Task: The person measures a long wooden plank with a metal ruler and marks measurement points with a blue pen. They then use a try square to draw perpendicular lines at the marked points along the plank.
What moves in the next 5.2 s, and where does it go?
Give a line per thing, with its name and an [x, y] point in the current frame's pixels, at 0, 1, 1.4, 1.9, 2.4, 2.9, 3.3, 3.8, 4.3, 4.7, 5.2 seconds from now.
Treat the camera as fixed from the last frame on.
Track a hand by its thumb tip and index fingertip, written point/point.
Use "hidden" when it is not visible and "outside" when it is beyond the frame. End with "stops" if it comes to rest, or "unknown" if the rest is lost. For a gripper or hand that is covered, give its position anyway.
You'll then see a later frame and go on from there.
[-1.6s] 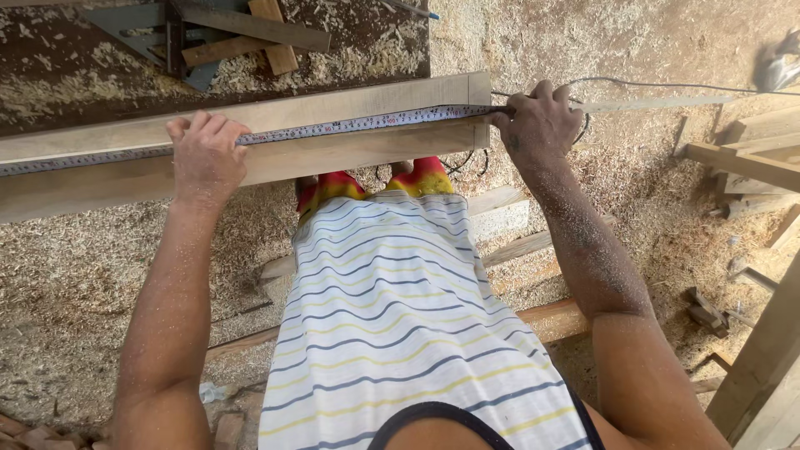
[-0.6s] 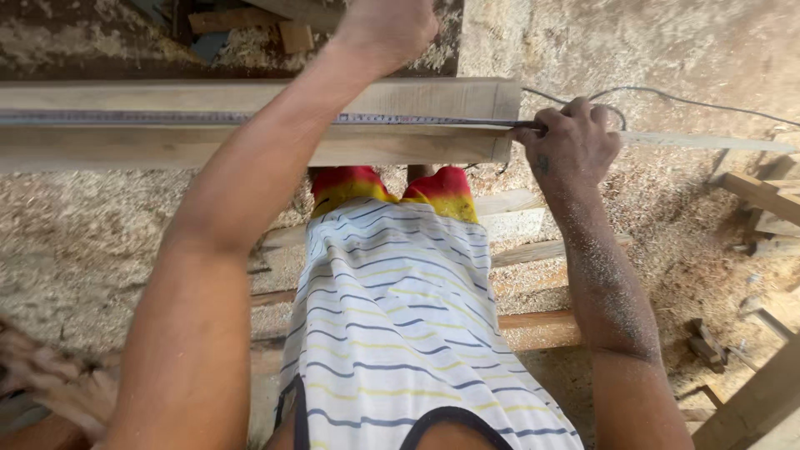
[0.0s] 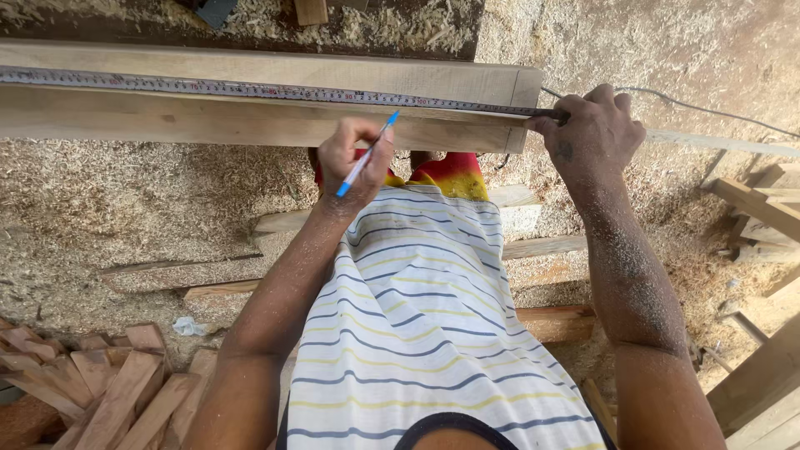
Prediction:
blue and white pen: [368, 154] [393, 150] [388, 152] [385, 151] [337, 159] [207, 131] [145, 114] [174, 76] [201, 81] [232, 108] [238, 113]
metal tape measure: [281, 91] [299, 100] [301, 104] [302, 105] [288, 99] [249, 83] [239, 76] [251, 82] [269, 89] [274, 111] [283, 123]
long thin wooden strip: [375, 109] [375, 109] [375, 109] [375, 109] [375, 109] [375, 109] [375, 109] [306, 125] [338, 117] [335, 142] [339, 117]
left hand: [386, 131]/[375, 134] [413, 129]/[402, 139] [409, 132]/[398, 141] [406, 132]/[396, 141] [341, 126]/[341, 114] [183, 103]/[202, 107] [136, 79]/[141, 97] [215, 78]/[202, 78] [238, 84]/[222, 88] [286, 133]/[252, 102] [272, 128]/[264, 108]
right hand: [528, 129]/[556, 120] [525, 132]/[556, 124] [523, 132]/[555, 125] [524, 132]/[555, 125] [526, 129]/[556, 120] [530, 126]/[555, 117] [537, 120]/[561, 113] [545, 122]/[566, 112] [535, 133]/[553, 122] [523, 141]/[529, 141] [517, 166]/[524, 164]

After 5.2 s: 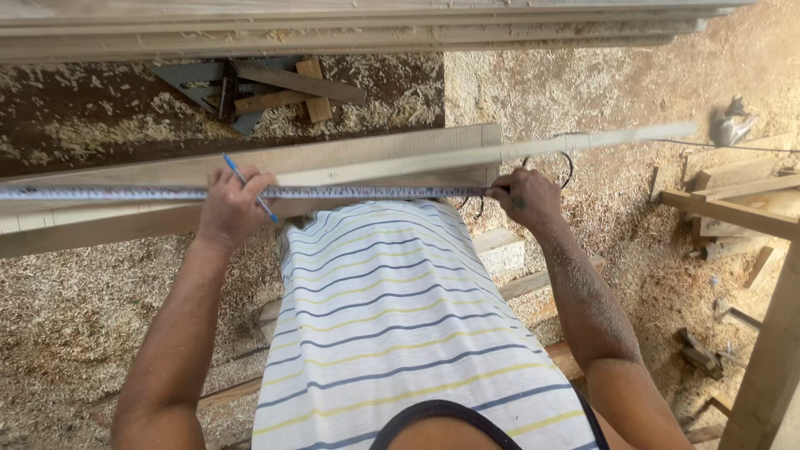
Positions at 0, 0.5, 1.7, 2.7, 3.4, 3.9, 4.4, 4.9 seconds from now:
blue and white pen: [251, 189] [257, 174] [231, 164] [243, 165] [214, 170] [192, 177] [186, 180] [205, 177]
metal tape measure: [288, 193] [288, 178] [274, 161] [282, 162] [267, 165] stops
long thin wooden strip: [338, 175] [331, 164] [323, 162] [326, 162] [326, 162] [332, 162] [334, 162] [335, 143]
left hand: [278, 199]/[271, 184] [262, 180]/[272, 170] [259, 163]/[250, 163] [271, 164]/[259, 166] [246, 170]/[231, 176] [222, 175]/[208, 185] [217, 178]/[205, 185] [246, 184]/[221, 181]
right hand: [488, 194]/[493, 192] [481, 168]/[487, 162] [464, 141]/[479, 137] [455, 142]/[480, 140] [453, 143]/[477, 139] [444, 145]/[476, 145] [438, 147]/[470, 144] [439, 150]/[469, 146]

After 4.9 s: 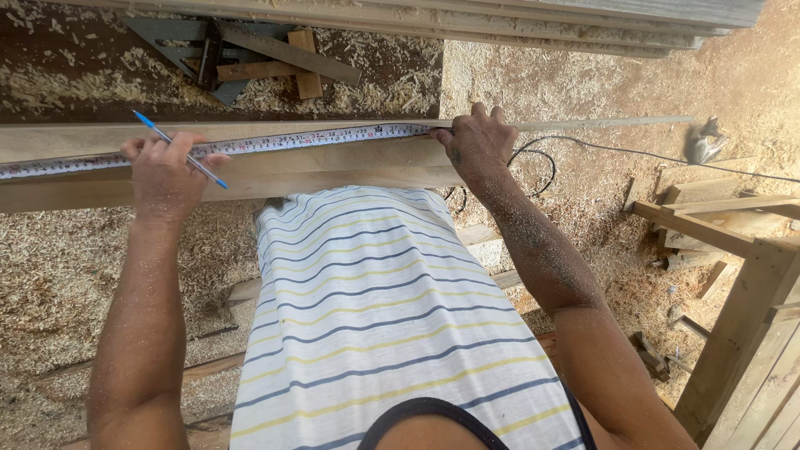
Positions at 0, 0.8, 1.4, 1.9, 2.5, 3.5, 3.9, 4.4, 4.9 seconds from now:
blue and white pen: [180, 149] [186, 146] [193, 139] [187, 141] [188, 139] [240, 138] [242, 143] [242, 147] [241, 150]
metal tape measure: [244, 145] [247, 142] [256, 140] [254, 147] [250, 142] [281, 140] [282, 143] [284, 146] [280, 150]
left hand: [225, 160]/[197, 153] [232, 155]/[208, 148] [242, 156]/[216, 144] [232, 160]/[209, 147] [222, 142]/[206, 148] [277, 141]/[259, 143] [275, 145]/[259, 149] [275, 149]/[258, 153] [276, 149]/[254, 154]
right hand: [432, 144]/[462, 143] [433, 140]/[461, 140] [435, 142]/[464, 141] [437, 141]/[465, 139] [436, 138]/[465, 137] [432, 134]/[443, 125] [424, 140]/[450, 133] [417, 144]/[452, 138] [413, 147]/[451, 144]

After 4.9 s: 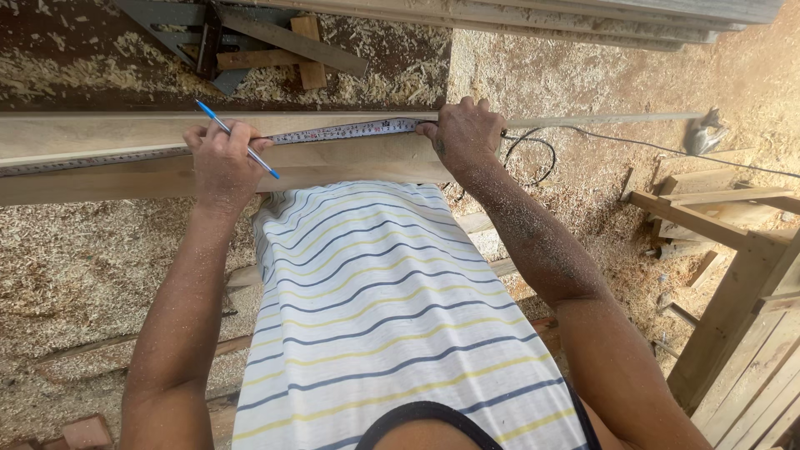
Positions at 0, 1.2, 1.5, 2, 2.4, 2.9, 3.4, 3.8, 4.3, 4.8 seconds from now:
blue and white pen: [238, 139] [235, 140] [235, 139] [233, 139] [233, 137] [233, 131] [308, 175] [348, 169] [352, 167] [311, 164]
metal tape measure: [278, 139] [272, 139] [273, 138] [273, 138] [273, 137] [274, 131] [232, 132] [231, 136] [231, 135] [218, 137]
long thin wooden strip: [325, 124] [320, 124] [321, 123] [322, 123] [321, 121] [325, 117] [309, 115] [311, 119] [311, 119] [296, 119]
left hand: [274, 137]/[250, 143] [270, 138]/[251, 142] [270, 137]/[251, 141] [269, 139]/[250, 142] [268, 139]/[248, 138] [272, 132]/[251, 129] [327, 144]/[332, 138] [362, 153]/[357, 154] [363, 151]/[359, 156] [323, 138]/[316, 135]

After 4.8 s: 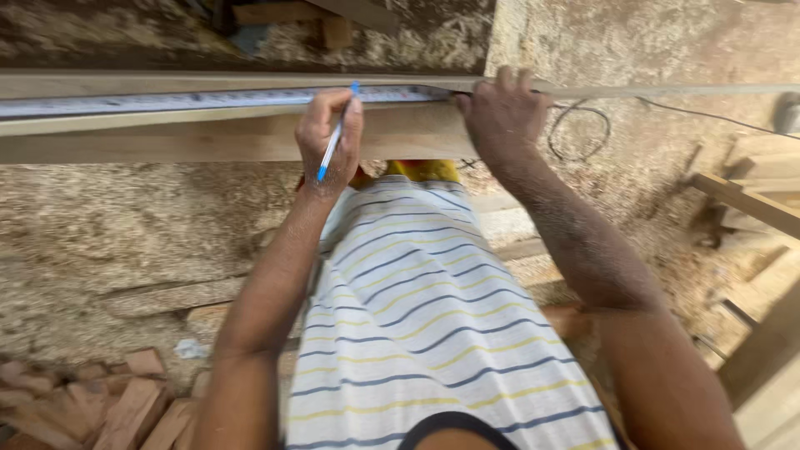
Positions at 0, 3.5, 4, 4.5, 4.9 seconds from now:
blue and white pen: [338, 131] hidden hidden outside outside
metal tape measure: [244, 99] [250, 126] [242, 125] [214, 122] [252, 110]
long thin wooden strip: [325, 80] [227, 83] [219, 82] [206, 109] [239, 104]
right hand: [454, 105]/[491, 101] [513, 108]/[543, 104] [503, 108]/[536, 103] [503, 108]/[545, 108] [521, 96]/[547, 95]

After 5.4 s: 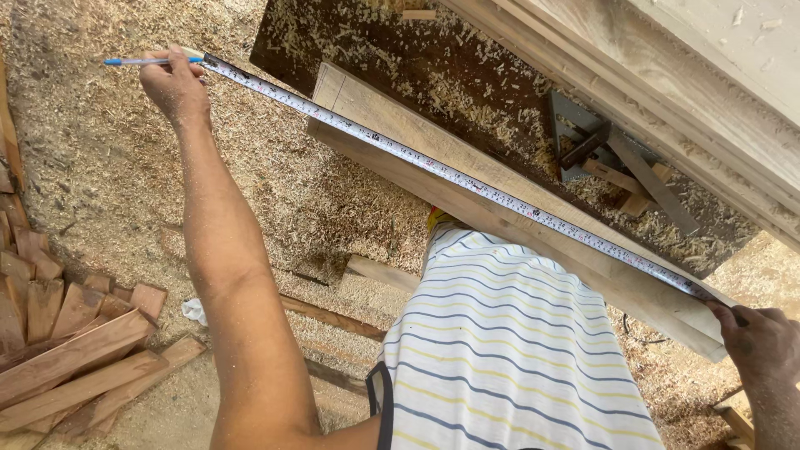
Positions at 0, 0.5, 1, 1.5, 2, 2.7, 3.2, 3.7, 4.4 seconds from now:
blue and white pen: [152, 61] [156, 62] [154, 61] [156, 60] [152, 90] [325, 161] [445, 156] [441, 163] [434, 163]
metal tape measure: [460, 177] [458, 179] [459, 178] [460, 179] [460, 178] [555, 120] [529, 101] [531, 99] [647, 180]
left hand: [168, 30]/[173, 41] [172, 34]/[175, 43] [174, 32]/[176, 38] [176, 34]/[174, 42] [142, 62]/[158, 56] [334, 132]/[312, 126] [459, 155]/[458, 149] [456, 157]/[460, 151] [448, 178]/[446, 170]
right hand: [708, 307]/[730, 317] [706, 307]/[735, 319] [704, 308]/[735, 320] [707, 309]/[737, 318] [714, 309]/[737, 317] [747, 277]/[758, 280] [684, 231]/[691, 229] [663, 207]/[665, 194] [702, 259]/[696, 259]

